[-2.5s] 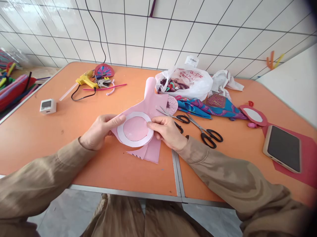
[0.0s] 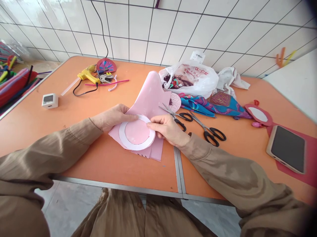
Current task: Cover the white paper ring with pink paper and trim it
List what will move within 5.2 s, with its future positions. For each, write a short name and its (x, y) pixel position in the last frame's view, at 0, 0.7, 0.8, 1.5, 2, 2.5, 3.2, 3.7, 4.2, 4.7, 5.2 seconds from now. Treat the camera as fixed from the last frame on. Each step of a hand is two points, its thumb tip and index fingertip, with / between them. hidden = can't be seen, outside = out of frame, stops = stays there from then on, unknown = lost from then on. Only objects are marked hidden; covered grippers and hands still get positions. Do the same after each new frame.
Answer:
pink paper sheet with white paper ring: (142, 126) (146, 116) (146, 116) (144, 118) (144, 118) (144, 119) (143, 119) (141, 118) stops
blue floral fabric piece with pale blue back: (196, 107) (196, 107) (196, 107) (196, 107) (196, 107) (196, 107) (196, 107) (196, 107) (196, 107) (196, 107) (204, 112)
left hand: (142, 121)/(139, 122) (129, 108)/(139, 111) (131, 112)/(138, 111) (132, 114)/(134, 111) (132, 115)/(133, 112) (131, 115)/(132, 112) (131, 116)/(132, 110) (128, 113)/(128, 111) (128, 109)/(127, 105) stops
right hand: (146, 125)/(155, 131) (152, 117)/(160, 124) (151, 117)/(160, 124) (148, 120)/(160, 127) (149, 121)/(160, 128) (149, 120)/(159, 128) (147, 122)/(159, 129) (149, 116)/(156, 128) (209, 129)/(204, 126) (216, 136)/(208, 129) (211, 139)/(203, 130)

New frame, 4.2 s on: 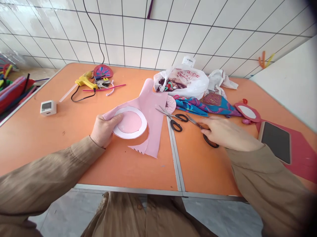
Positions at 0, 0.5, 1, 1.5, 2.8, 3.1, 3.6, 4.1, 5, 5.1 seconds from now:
large black-handled scissors: (202, 128) (205, 130) (203, 132) (221, 112) (187, 149) (212, 140) hidden (165, 114) (155, 112) (155, 112)
blue floral fabric piece with pale blue back: (190, 107) (190, 107) (197, 113) (157, 134) (157, 139) (174, 150) (184, 111) (184, 103) stops
right hand: (204, 128)/(200, 126) (211, 135)/(203, 128) (206, 138)/(199, 130) (214, 118)/(197, 110) (186, 158)/(169, 144) (202, 141)/(190, 133) (213, 105)/(195, 92) (172, 120)/(161, 131) (160, 121)/(156, 128) (159, 122)/(156, 128)

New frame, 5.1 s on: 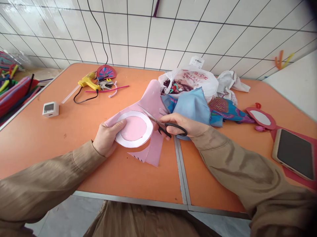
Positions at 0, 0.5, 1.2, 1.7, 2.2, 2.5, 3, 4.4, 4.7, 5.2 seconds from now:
right hand: (164, 129)/(160, 134) (162, 131)/(158, 133) (168, 131)/(159, 134) (167, 132)/(158, 134) (166, 131)/(158, 134) (167, 132)/(158, 133) (168, 132)/(158, 133) (166, 133)/(157, 133) stops

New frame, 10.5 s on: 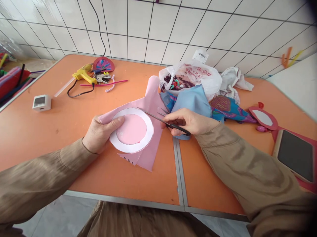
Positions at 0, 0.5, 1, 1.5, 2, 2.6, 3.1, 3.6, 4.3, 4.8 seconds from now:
pink paper sheet with white paper ring: (137, 126) (138, 127) (138, 129) (140, 132) stops
left hand: (128, 116)/(126, 117) (128, 117)/(127, 118) (130, 119)/(129, 119) (132, 122)/(132, 122) (132, 123)/(133, 121) (133, 122)/(133, 119) (132, 122)/(133, 120) (133, 123)/(134, 120) (133, 124)/(135, 121) (135, 123)/(138, 121)
right hand: (167, 135)/(162, 129) (173, 137)/(164, 131) (176, 135)/(165, 133) (171, 138)/(162, 133) (168, 137)/(159, 131) (168, 137)/(158, 130) (167, 137)/(158, 129) (167, 136)/(159, 130) (168, 138)/(162, 130) (169, 139)/(162, 131)

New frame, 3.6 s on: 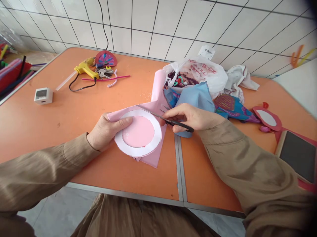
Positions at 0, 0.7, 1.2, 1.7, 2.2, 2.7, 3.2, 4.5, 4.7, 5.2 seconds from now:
pink paper sheet with white paper ring: (143, 128) (142, 129) (141, 129) (142, 130) (142, 130) (140, 132) (138, 133) (138, 133) (136, 135) (135, 137)
large black-handled scissors: (167, 120) (168, 121) (168, 122) (169, 122) (168, 122) (169, 123) (169, 124) (169, 125) (170, 125) (170, 128)
left hand: (135, 118)/(136, 115) (136, 119)/(137, 117) (137, 118)/(140, 116) (137, 119)/(140, 117) (137, 119)/(142, 115) (139, 120)/(144, 113) (137, 122)/(143, 113) (138, 123)/(145, 116) (137, 125)/(142, 121) (137, 127)/(141, 123)
right hand: (170, 132)/(161, 126) (170, 134)/(164, 127) (171, 136)/(164, 127) (172, 135)/(163, 128) (170, 135)/(162, 127) (171, 136)/(163, 128) (172, 138)/(164, 130) (172, 138)/(164, 130) (172, 138)/(164, 131) (172, 141)/(162, 132)

